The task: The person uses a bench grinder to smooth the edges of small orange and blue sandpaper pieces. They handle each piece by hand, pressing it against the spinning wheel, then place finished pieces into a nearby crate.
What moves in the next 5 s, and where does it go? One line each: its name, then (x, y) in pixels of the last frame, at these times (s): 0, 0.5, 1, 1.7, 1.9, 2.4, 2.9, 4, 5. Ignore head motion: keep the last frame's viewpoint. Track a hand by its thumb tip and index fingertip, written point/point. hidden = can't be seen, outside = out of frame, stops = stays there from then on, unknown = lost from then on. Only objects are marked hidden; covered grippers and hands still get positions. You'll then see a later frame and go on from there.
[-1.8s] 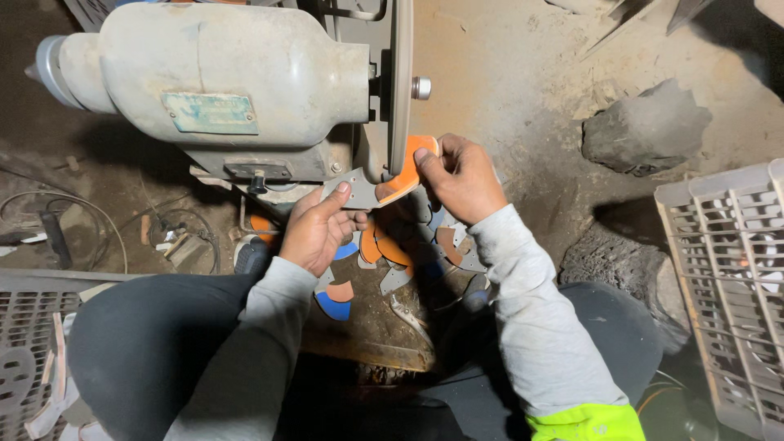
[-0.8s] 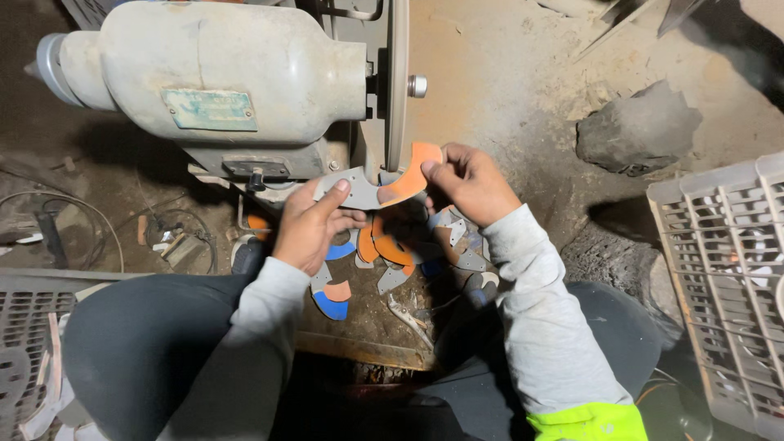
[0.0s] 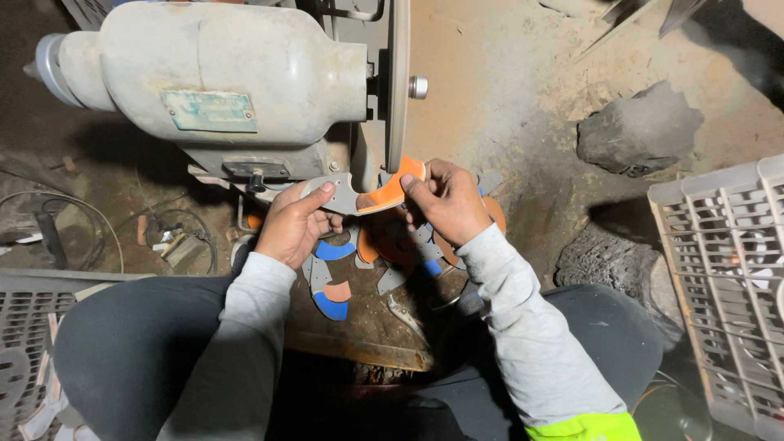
orange and gray curved piece: (370, 201) (367, 213) (400, 189) (386, 188) (374, 196) (359, 228) (365, 224) (408, 178) (393, 190)
left hand: (326, 186)/(342, 186) (328, 197)/(329, 189) (356, 184)/(372, 181) (340, 181)/(358, 180) (329, 183)/(346, 183) (325, 216)/(324, 204) (350, 245)/(345, 223) (359, 184)/(374, 177) (343, 190)/(359, 184)
right hand: (404, 178)/(408, 188) (412, 205)/(410, 213) (437, 148)/(439, 161) (417, 150)/(417, 162) (409, 163)/(409, 174) (404, 233)/(401, 230) (413, 234)/(403, 214) (435, 142)/(432, 146) (419, 161)/(423, 168)

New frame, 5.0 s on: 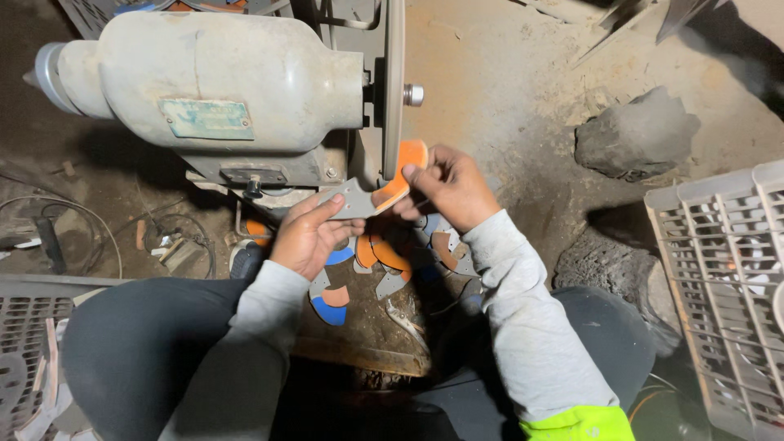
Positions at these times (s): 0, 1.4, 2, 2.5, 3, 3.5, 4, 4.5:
blue and gray curved piece: (321, 306) (321, 306) (321, 306) (321, 306) (321, 306) (459, 249) (450, 220) (425, 181)
left hand: (337, 197)/(352, 191) (379, 293)/(379, 269) (343, 293)/(346, 279) (332, 303)/(331, 297) (309, 288)/(307, 276) (421, 259)/(419, 248) (435, 278)/(430, 258) (463, 244)/(467, 244)

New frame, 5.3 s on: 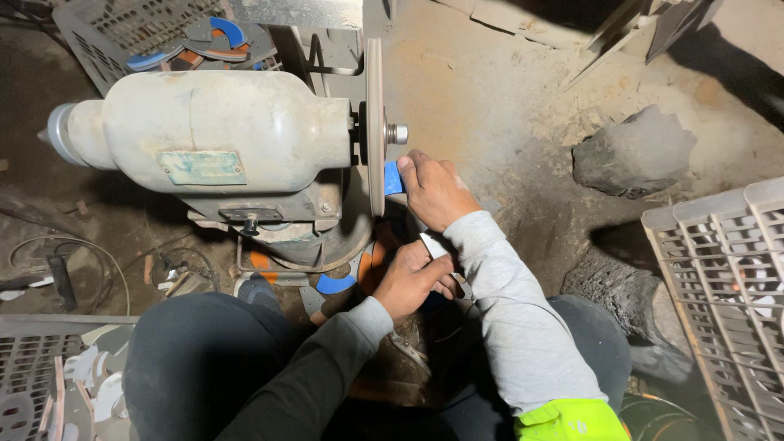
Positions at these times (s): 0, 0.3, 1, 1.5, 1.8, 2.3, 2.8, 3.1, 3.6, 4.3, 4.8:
blue and gray curved piece: (402, 194) (418, 236) (398, 196) (406, 236) (412, 252) (408, 204) (397, 212) (413, 261) (425, 222) (411, 204) (404, 201)
left hand: (451, 260)/(455, 261) (448, 287)/(446, 285) (449, 261)/(453, 265) (452, 289)/(450, 285) (414, 290)/(404, 263) (452, 271)/(456, 274) (450, 280)/(455, 282) (412, 294)/(410, 272) (466, 282)/(439, 257) (470, 237)/(467, 231) (466, 242)/(469, 235)
right hand: (403, 157)/(406, 171) (405, 191)/(399, 194) (397, 161)/(403, 169) (397, 196)/(397, 195) (428, 217)/(407, 217) (407, 169)/(410, 176) (394, 181)/(399, 184) (430, 234)/(411, 226) (408, 230)/(431, 208) (410, 213)/(400, 185) (401, 205)/(393, 182)

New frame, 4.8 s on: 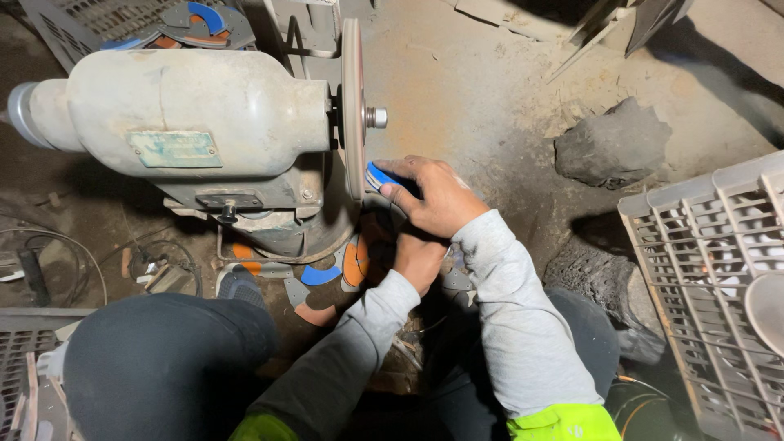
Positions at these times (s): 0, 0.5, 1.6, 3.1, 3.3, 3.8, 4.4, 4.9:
blue and gray curved piece: (387, 185) (382, 190) (375, 200) (395, 210) (396, 197) (391, 191) (386, 187) (381, 201)
left hand: (451, 229)/(454, 222) (429, 243)/(428, 249) (385, 228)/(398, 237) (449, 254)/(430, 242) (461, 233)/(450, 222) (460, 223)/(453, 216) (445, 241)/(449, 227) (409, 241)/(422, 239)
right hand: (384, 189)/(378, 167) (386, 181)/(381, 159) (373, 164)/(382, 157) (409, 220)/(397, 196) (407, 204)/(395, 185) (399, 196)/(390, 179) (390, 190)/(387, 172) (381, 175)/(382, 160)

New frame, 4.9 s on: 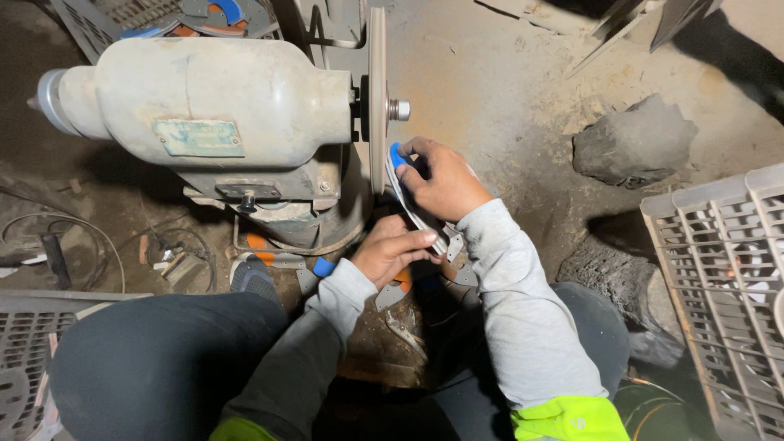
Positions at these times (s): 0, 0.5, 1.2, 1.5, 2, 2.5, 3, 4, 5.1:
blue and gray curved piece: (399, 194) (394, 185) (430, 245) (415, 191) (406, 176) (407, 173) (398, 167) (392, 145) (420, 216)
left hand: (427, 236)/(440, 234) (400, 212)/(414, 223) (464, 274)/(467, 260) (471, 207)/(486, 197) (465, 195)/(487, 189) (466, 207)/(477, 197) (431, 232)/(443, 204) (406, 206)/(418, 190) (416, 252)/(413, 246)
right hand: (400, 167)/(401, 152) (394, 151)/(407, 139) (436, 227)/(429, 217) (418, 197)/(428, 172) (416, 184)/(423, 165) (411, 174)/(423, 154) (400, 157)/(418, 142) (401, 123)/(419, 124) (443, 212)/(436, 208)

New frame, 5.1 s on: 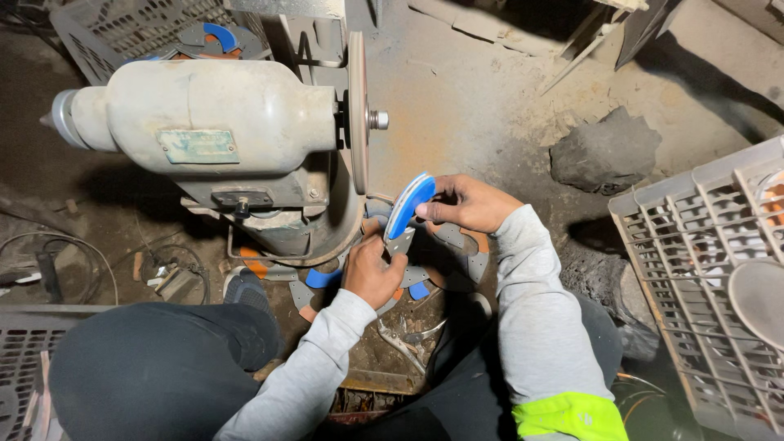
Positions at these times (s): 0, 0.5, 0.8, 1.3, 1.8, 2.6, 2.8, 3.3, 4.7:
blue and gray curved piece: (401, 220) (394, 196) (388, 190) (382, 186) (386, 186) (373, 166) (374, 156) (376, 198) (378, 245)
left hand: (399, 255)/(396, 250) (461, 241)/(472, 225) (462, 225)/(473, 210) (453, 212)/(470, 206) (452, 237)/(462, 215) (389, 213)/(408, 204) (388, 202)/(405, 193) (423, 238)/(428, 233) (382, 281)/(383, 296)
right hand: (419, 213)/(414, 212) (396, 191)/(403, 174) (392, 189)/(399, 175) (386, 187)/(395, 176) (387, 177)/(399, 168) (384, 136)/(398, 149) (387, 126)/(399, 139) (375, 171)/(388, 173) (410, 267)/(438, 265)

